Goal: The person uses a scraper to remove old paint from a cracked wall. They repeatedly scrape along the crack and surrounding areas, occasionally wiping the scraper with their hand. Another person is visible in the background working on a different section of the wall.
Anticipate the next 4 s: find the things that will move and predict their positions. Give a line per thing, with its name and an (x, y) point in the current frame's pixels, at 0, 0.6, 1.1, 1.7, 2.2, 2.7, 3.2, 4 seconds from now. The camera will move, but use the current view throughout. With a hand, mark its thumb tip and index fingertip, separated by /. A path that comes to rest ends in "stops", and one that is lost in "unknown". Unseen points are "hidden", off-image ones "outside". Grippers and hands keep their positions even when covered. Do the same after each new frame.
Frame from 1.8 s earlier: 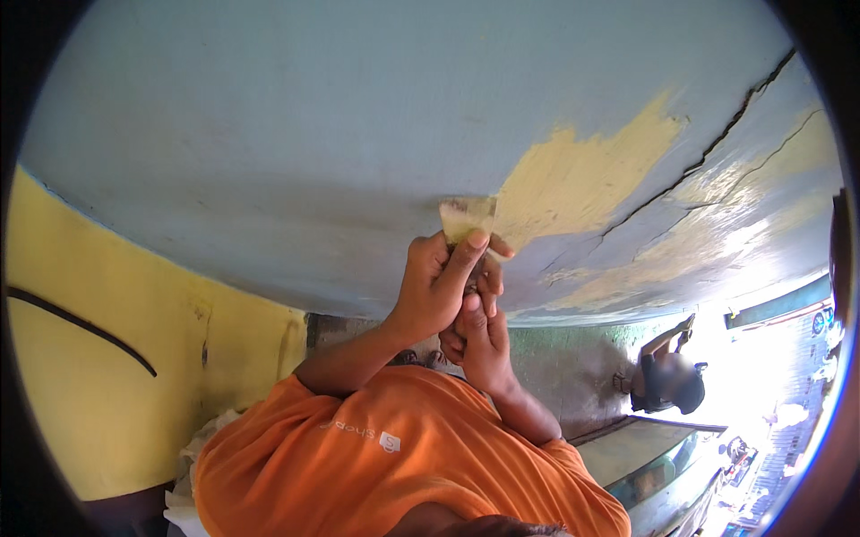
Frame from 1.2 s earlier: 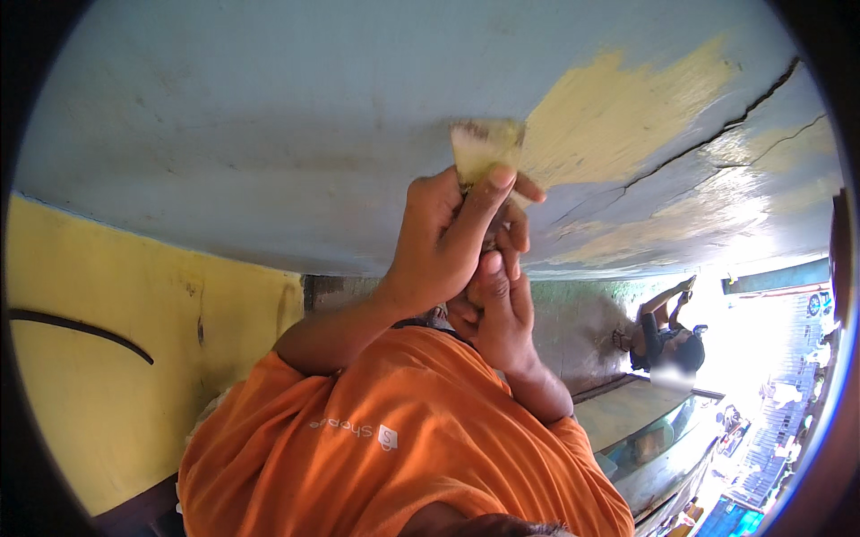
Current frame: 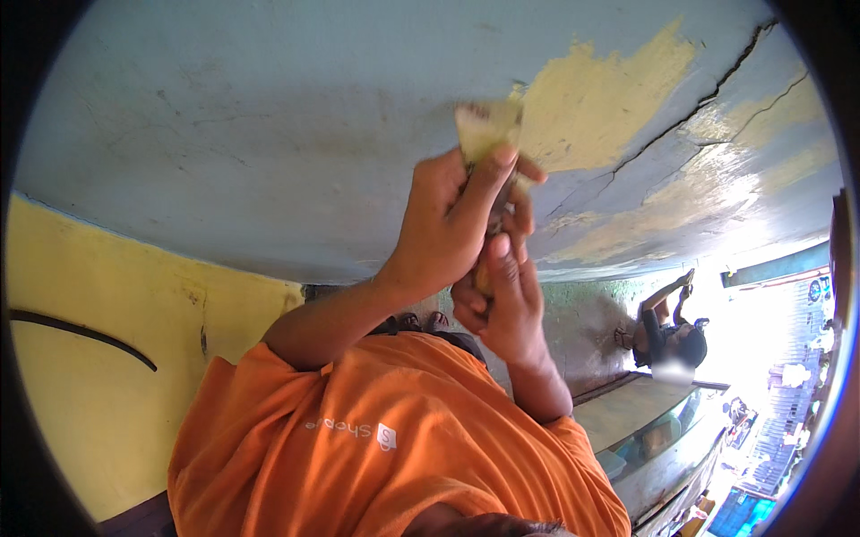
metal paint scraper with wooden handle: (490, 175) (495, 177) (513, 141) (526, 141) (545, 117) (548, 136) (513, 273) (479, 308)
left hand: (502, 145)/(527, 178) (512, 135)/(535, 176) (524, 104)/(548, 146) (546, 103)/(567, 147) (561, 87)/(584, 138) (587, 81)/(592, 134) (453, 293)/(455, 258) (401, 300)/(395, 298)
right hand: (502, 232)/(469, 262) (511, 217)/(475, 253) (518, 212)/(476, 246) (537, 200)/(488, 233) (564, 193)/(504, 215) (565, 186)/(508, 211) (513, 297)/(498, 301) (482, 326)/(488, 328)

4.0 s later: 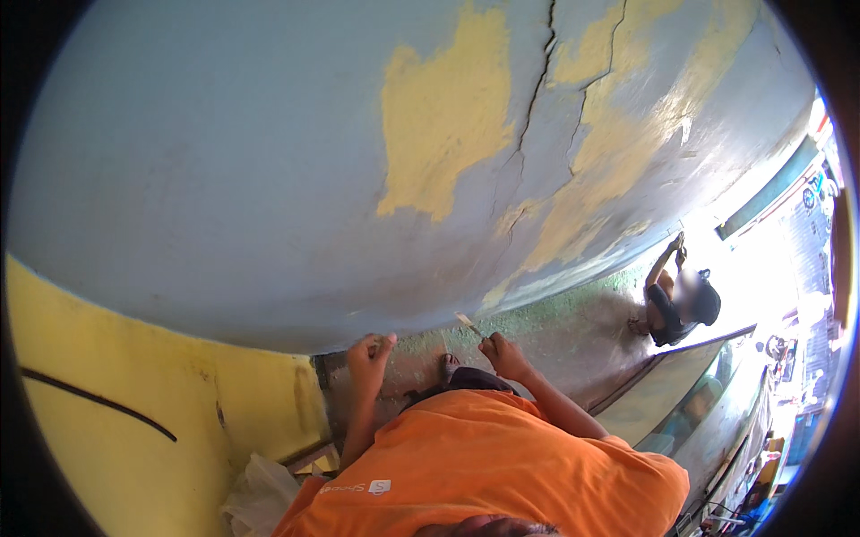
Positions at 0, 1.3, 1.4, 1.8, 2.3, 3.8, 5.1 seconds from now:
metal paint scraper with wooden handle: (476, 332) (534, 402) (542, 406) (541, 414) (547, 400) (548, 312) (488, 167)
left hand: (393, 337)/(388, 337) (465, 408)/(463, 396) (471, 400)/(464, 390) (493, 416)/(488, 405) (486, 422)/(481, 414) (473, 438)/(464, 423) (298, 331)/(266, 291)
right hand: (482, 347)/(490, 348) (533, 422)/(539, 421) (539, 422)/(545, 423) (538, 426)/(541, 426) (544, 418)/(547, 415) (549, 333)/(562, 297) (492, 195)/(488, 153)

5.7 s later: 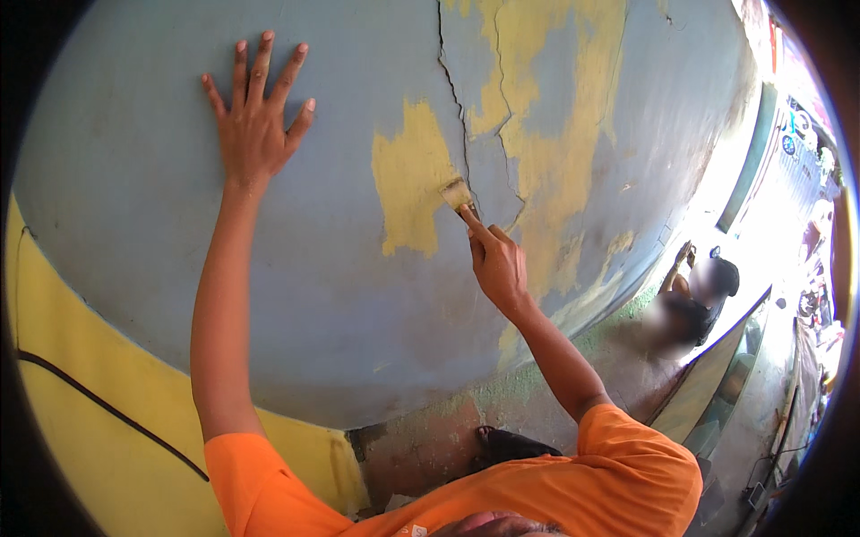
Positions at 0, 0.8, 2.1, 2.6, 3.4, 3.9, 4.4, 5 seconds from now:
metal paint scraper with wooden handle: (465, 207) (457, 157) (433, 108) (440, 130) (432, 90) (438, 131) (428, 85) (443, 88)
left hand: (312, 96)/(310, 46) (307, 89)/(305, 37) (312, 75)/(316, 23) (313, 66)/(316, 14) (310, 68)/(303, 8) (324, 74)/(303, 22) (321, 63)/(323, 8) (329, 67)/(313, 12)
right hand: (475, 229)/(466, 198) (471, 205)/(461, 174) (457, 162)/(439, 128) (459, 153)/(440, 119) (455, 146)/(437, 108) (454, 149)/(436, 118) (454, 145)/(433, 107) (463, 136)/(446, 102)

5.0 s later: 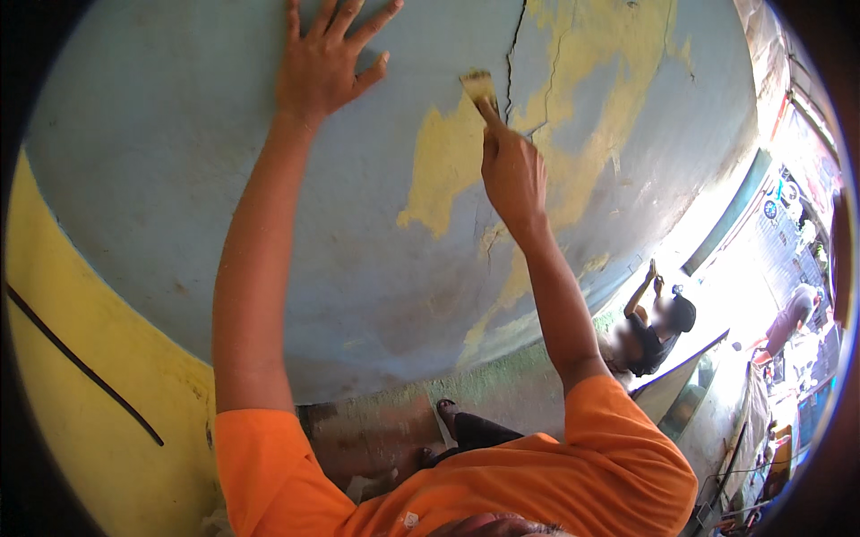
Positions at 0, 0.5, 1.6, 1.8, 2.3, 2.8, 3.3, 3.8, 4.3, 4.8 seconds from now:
metal paint scraper with wooden handle: (484, 99) (482, 25) (530, 48) (537, 21) (533, 39) (533, 53) (532, 58) (491, 116) (463, 153) (455, 148)
left hand: (393, 56)/outside (372, 48)/(374, 2) (346, 63)/(362, 15) (350, 68)/(368, 16) stops
right hand: (491, 145)/(483, 113) (488, 63)/(481, 36) (531, 72)/(523, 44) (539, 50)/(530, 23) (536, 70)/(527, 38) (537, 78)/(529, 42) (534, 103)/(526, 69) (496, 136)/(486, 101) (468, 172)/(460, 140) (458, 167)/(450, 136)

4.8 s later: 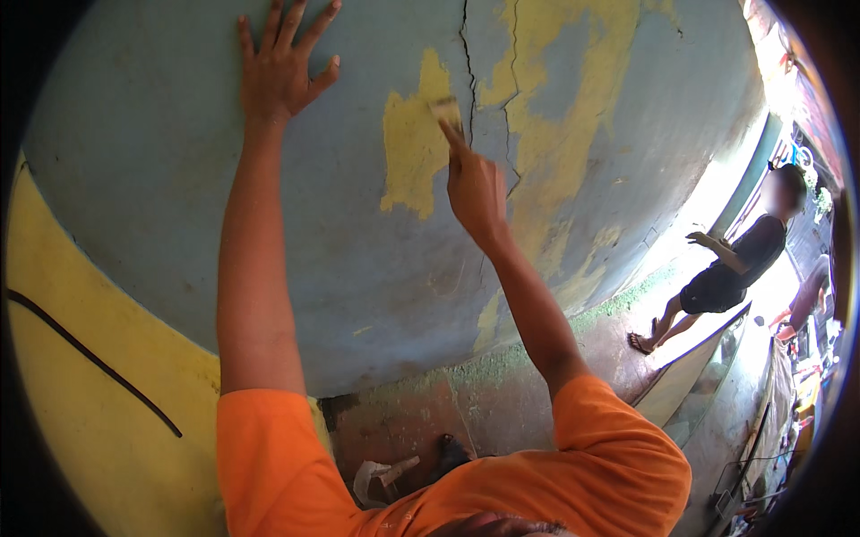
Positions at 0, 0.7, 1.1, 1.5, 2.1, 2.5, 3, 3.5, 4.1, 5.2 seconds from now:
metal paint scraper with wooden handle: (450, 124) (449, 115) (442, 66) (445, 110) (439, 40) (431, 32) (438, 102) (426, 18) (427, 65) (399, 65)
left hand: (337, 51)/(345, 2) (340, 51)/(347, 1) (337, 53)/(344, 2) (332, 54)/(338, 4) (330, 55)/(335, 5) (323, 57)/(331, 8) (328, 54)/(335, 4) (329, 56)/(337, 5) (362, 82)/(378, 33) (282, 267)/(230, 264)
right hand: (455, 142)/(444, 112) (455, 127)/(443, 96) (451, 115)/(437, 84) (451, 122)/(438, 94) (452, 97)/(439, 64) (443, 83)/(429, 53) (446, 109)/(433, 81) (439, 71)/(428, 37) (440, 104)/(427, 73) (422, 119)/(396, 76)

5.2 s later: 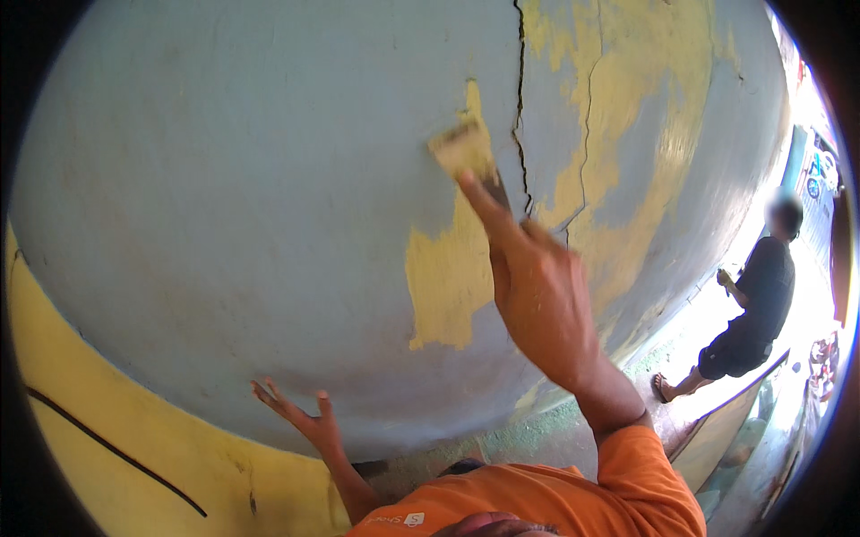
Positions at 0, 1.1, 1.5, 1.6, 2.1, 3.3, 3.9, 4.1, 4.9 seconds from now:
metal paint scraper with wooden handle: (481, 181) (607, 148) (554, 347) (535, 356) (738, 379) (544, 384) (502, 220) (499, 226) (506, 231)
left hand: (326, 393)/(264, 380) (379, 386)/(289, 376) (358, 406)/(297, 390) (352, 410)/(297, 393) (324, 396)/(271, 383) (462, 411)/(465, 399) (477, 247)/(500, 223) (492, 233)/(510, 217) (497, 215)/(520, 192)
right hand: (511, 263)/(480, 205) (572, 204)/(582, 165) (547, 346)/(542, 355) (533, 355)/(528, 363) (616, 309)/(609, 306) (544, 406)/(551, 382) (521, 270)/(527, 209) (525, 274)/(523, 229) (527, 273)/(513, 255)

